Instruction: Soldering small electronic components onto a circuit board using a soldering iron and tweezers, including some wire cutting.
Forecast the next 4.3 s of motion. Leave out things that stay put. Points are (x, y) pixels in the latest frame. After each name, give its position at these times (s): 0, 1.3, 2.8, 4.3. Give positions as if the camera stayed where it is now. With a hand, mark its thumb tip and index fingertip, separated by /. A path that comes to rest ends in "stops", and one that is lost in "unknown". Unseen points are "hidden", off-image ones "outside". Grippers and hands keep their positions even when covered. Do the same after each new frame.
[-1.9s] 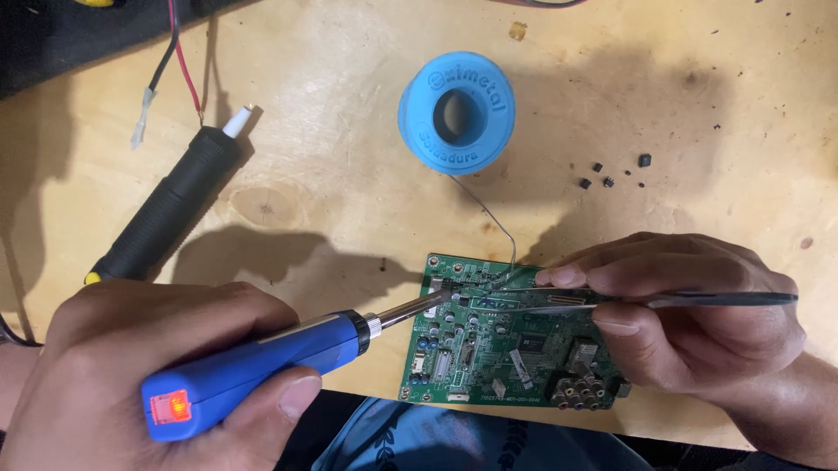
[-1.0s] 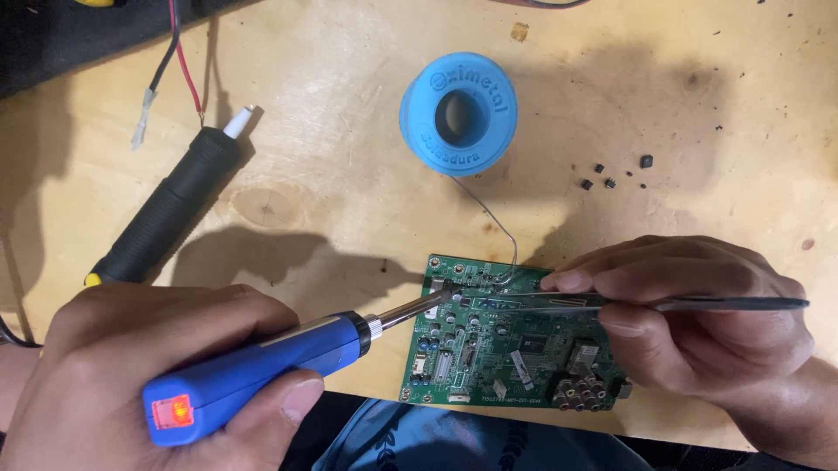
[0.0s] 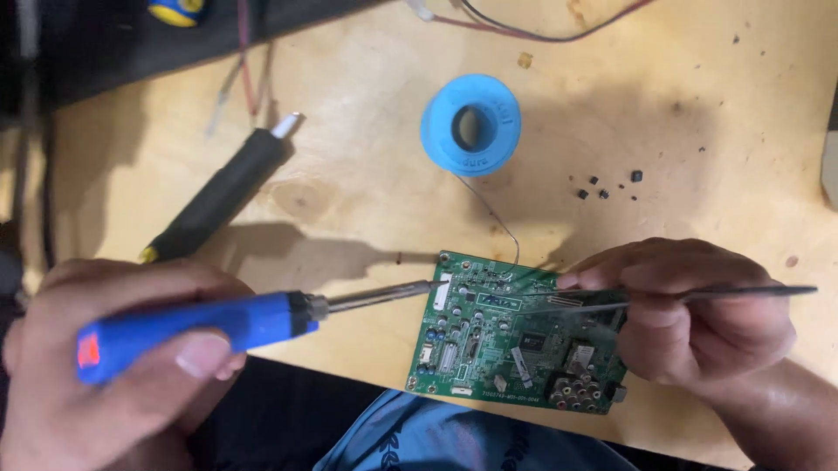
blue soldering gun: (255, 322) outside outside (474, 336)
black metal tweezers: (668, 297) (593, 367) hidden hidden
left hand: (202, 352)/(234, 369) outside outside outside
right hand: (647, 301)/(640, 282) (544, 339)/(539, 330) outside/(245, 470) (444, 315)/(444, 342)

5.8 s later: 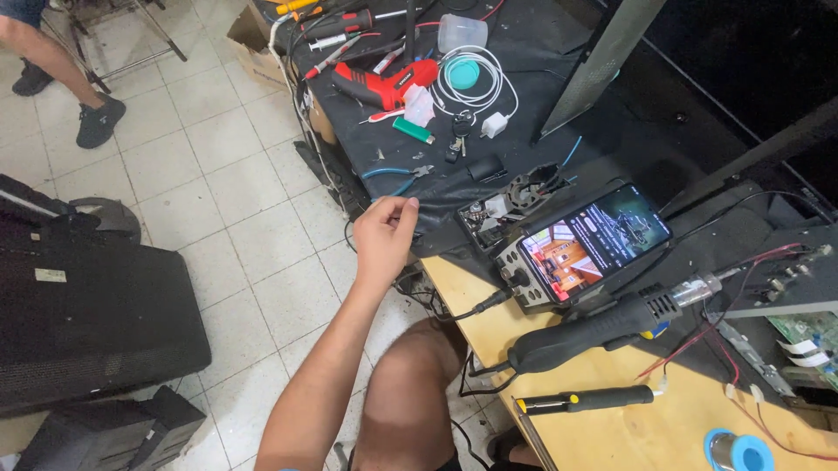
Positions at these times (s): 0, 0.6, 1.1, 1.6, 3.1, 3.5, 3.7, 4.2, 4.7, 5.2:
teal-handled wire cutters: (399, 177) (407, 174) (309, 413) outside outside outside outside (318, 468) outside outside
left hand: (412, 202)/(416, 214) (400, 171)/(394, 166) (315, 407)/(314, 386) outside outside/(324, 470) outside (331, 467)/(329, 462) (342, 453)/(340, 449) (354, 462)/(349, 465) outside/(349, 463)
right hand: (602, 300)/(595, 305) (579, 256)/(574, 260) outside outside outside outside outside outside outside outside

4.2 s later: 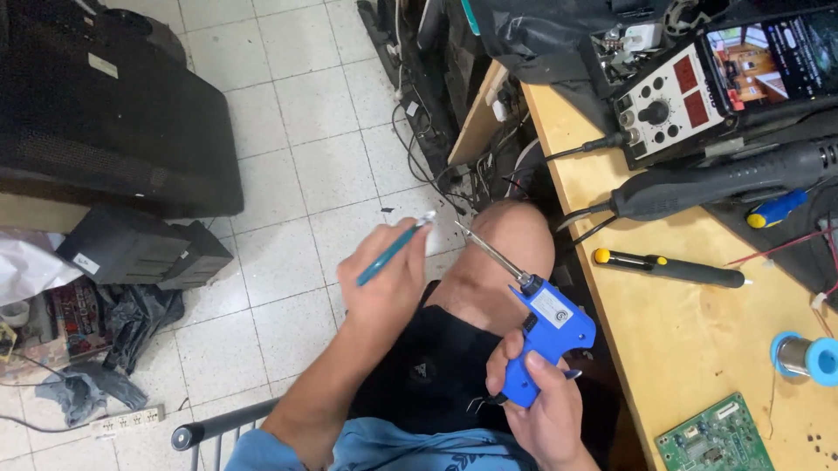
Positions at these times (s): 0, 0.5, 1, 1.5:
teal-handled wire cutters: (397, 247) (410, 267) (400, 277) (392, 253)
left hand: (428, 234)/(422, 235) (440, 244)/(431, 250) (436, 247)/(433, 246) (429, 227)/(423, 228)

